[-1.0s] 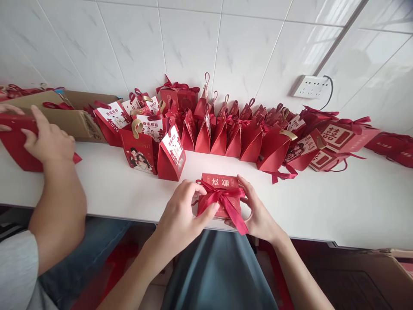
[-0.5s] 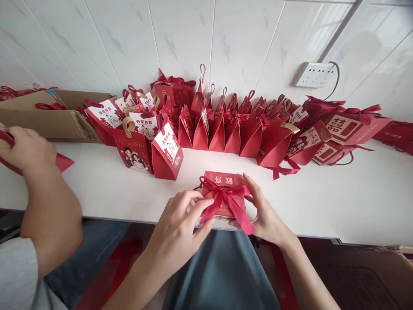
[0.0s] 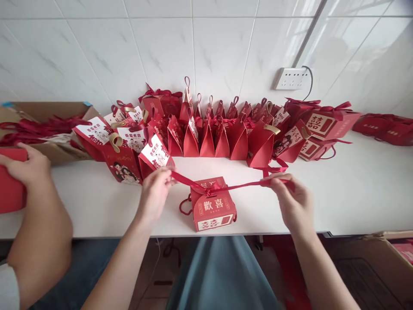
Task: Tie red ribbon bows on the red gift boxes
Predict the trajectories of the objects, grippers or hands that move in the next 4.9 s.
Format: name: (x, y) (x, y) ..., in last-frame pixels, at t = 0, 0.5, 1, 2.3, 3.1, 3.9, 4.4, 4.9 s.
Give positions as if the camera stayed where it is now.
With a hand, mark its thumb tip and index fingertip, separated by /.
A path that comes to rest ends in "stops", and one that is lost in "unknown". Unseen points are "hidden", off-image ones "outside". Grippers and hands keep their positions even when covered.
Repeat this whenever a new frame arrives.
red satin ribbon: (210, 191) (223, 187) (220, 190) (217, 193) (217, 194) (207, 190) (191, 193) (190, 196)
left hand: (172, 172)/(171, 178) (138, 166)/(132, 180) (201, 191)/(200, 186) (199, 194)/(187, 206) (196, 195)/(186, 206) (195, 193)/(192, 201) (184, 199)/(181, 202) (183, 197)/(183, 205)
right hand: (271, 180)/(267, 183) (311, 175)/(312, 188) (236, 190)/(239, 199) (239, 185)/(250, 196) (242, 192)/(249, 202) (214, 186)/(209, 187) (196, 191)/(188, 190) (197, 192)/(201, 191)

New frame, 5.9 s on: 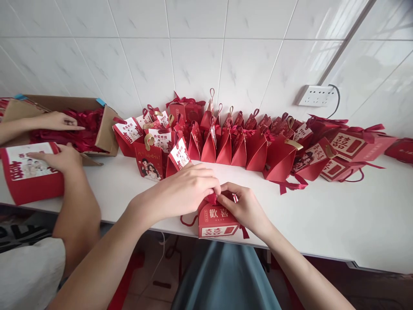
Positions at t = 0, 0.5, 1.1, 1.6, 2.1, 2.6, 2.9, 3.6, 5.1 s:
left hand: (209, 186)/(217, 200) (216, 186)/(223, 194) (225, 183)/(220, 183) (223, 182)/(215, 183) (211, 188)/(213, 186) (214, 195)/(212, 198) (214, 194)/(213, 197) (215, 194)/(213, 196) (211, 193)/(208, 196)
right hand: (217, 194)/(211, 196) (217, 195)/(209, 199) (213, 197)/(209, 199) (217, 195)/(211, 196) (219, 195)/(213, 196) (220, 195)/(215, 196) (222, 194)/(218, 197) (220, 193)/(221, 197) (229, 200)/(226, 203)

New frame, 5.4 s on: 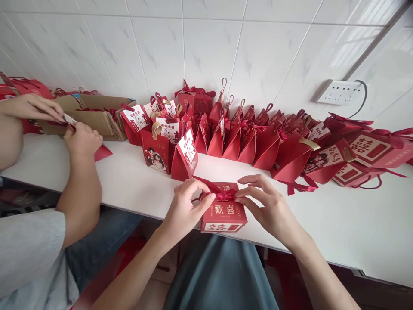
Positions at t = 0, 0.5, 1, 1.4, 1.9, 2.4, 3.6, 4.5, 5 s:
red satin ribbon: (223, 195) (223, 196) (223, 197) (221, 198) (219, 198) (221, 195) (214, 192) (234, 198) (230, 196)
left hand: (212, 193)/(209, 198) (208, 196)/(205, 200) (210, 196)/(203, 207) (208, 194)/(202, 207) (208, 194)/(199, 206) (207, 192)/(197, 204) (205, 194)/(202, 199) (222, 193)/(220, 199) (223, 192)/(218, 197)
right hand: (240, 195)/(236, 198) (245, 196)/(240, 199) (243, 197)/(254, 219) (231, 197)/(249, 215) (231, 195)/(242, 211) (240, 192)/(249, 207) (212, 182)/(217, 184) (245, 193)/(248, 202) (224, 171)/(230, 179)

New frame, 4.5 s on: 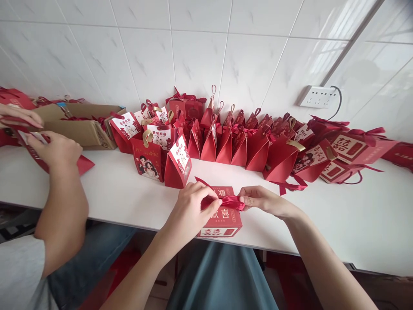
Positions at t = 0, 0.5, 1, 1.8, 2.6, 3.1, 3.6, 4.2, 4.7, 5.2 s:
red satin ribbon: (228, 202) (225, 201) (225, 202) (225, 203) (224, 202) (219, 200) (219, 199) (219, 201) (226, 197) (216, 206)
left hand: (217, 198)/(215, 205) (217, 198)/(213, 202) (217, 199)/(213, 205) (217, 199)/(212, 208) (215, 199)/(220, 201) (204, 191)/(202, 182) (203, 199)/(192, 213) (202, 198)/(192, 212) (203, 201)/(195, 180) (214, 209)/(218, 198)
right hand: (239, 197)/(243, 205) (217, 176)/(224, 183) (197, 178)/(209, 188) (197, 180)/(202, 185) (221, 179)/(222, 176) (240, 183)/(242, 198) (236, 197)/(246, 216) (240, 197)/(249, 214) (250, 197)/(238, 205) (245, 219)/(244, 194)

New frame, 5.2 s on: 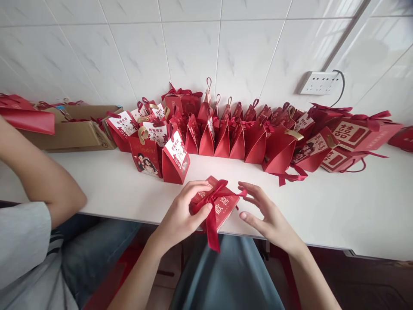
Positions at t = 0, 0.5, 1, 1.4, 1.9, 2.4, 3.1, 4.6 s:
red gift box with gold characters: (216, 204) (216, 208) (219, 205) (226, 199) (245, 204) (277, 218) (387, 237) outside
red satin ribbon: (212, 198) (216, 198) (215, 197) (220, 193) (242, 202) (282, 223) outside outside
left hand: (210, 202)/(213, 190) (197, 197)/(188, 202) (201, 229)/(193, 251) (193, 240)/(189, 258) (228, 199)/(225, 202) (277, 244)/(287, 252) (267, 195)/(260, 200) outside
right hand: (240, 210)/(239, 186) (235, 238)/(244, 194) (222, 225)/(239, 180) (227, 219)/(251, 177) (241, 217)/(279, 179) (265, 238)/(343, 203) outside/(390, 226) outside

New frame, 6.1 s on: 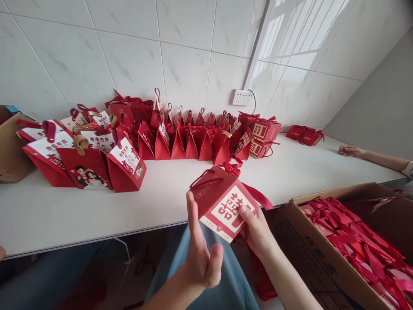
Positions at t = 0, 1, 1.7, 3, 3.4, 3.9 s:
red gift box with gold characters: (223, 203) (223, 198) (218, 194) (223, 206) (229, 210) (231, 208)
red satin ribbon: (257, 195) (220, 198) (216, 192) (232, 216) (238, 222) (240, 221)
right hand: (238, 204)/(229, 195) (227, 207)/(236, 184) (219, 209)/(235, 179) (224, 224)/(244, 194) (231, 224)/(253, 199) (236, 220)/(257, 197)

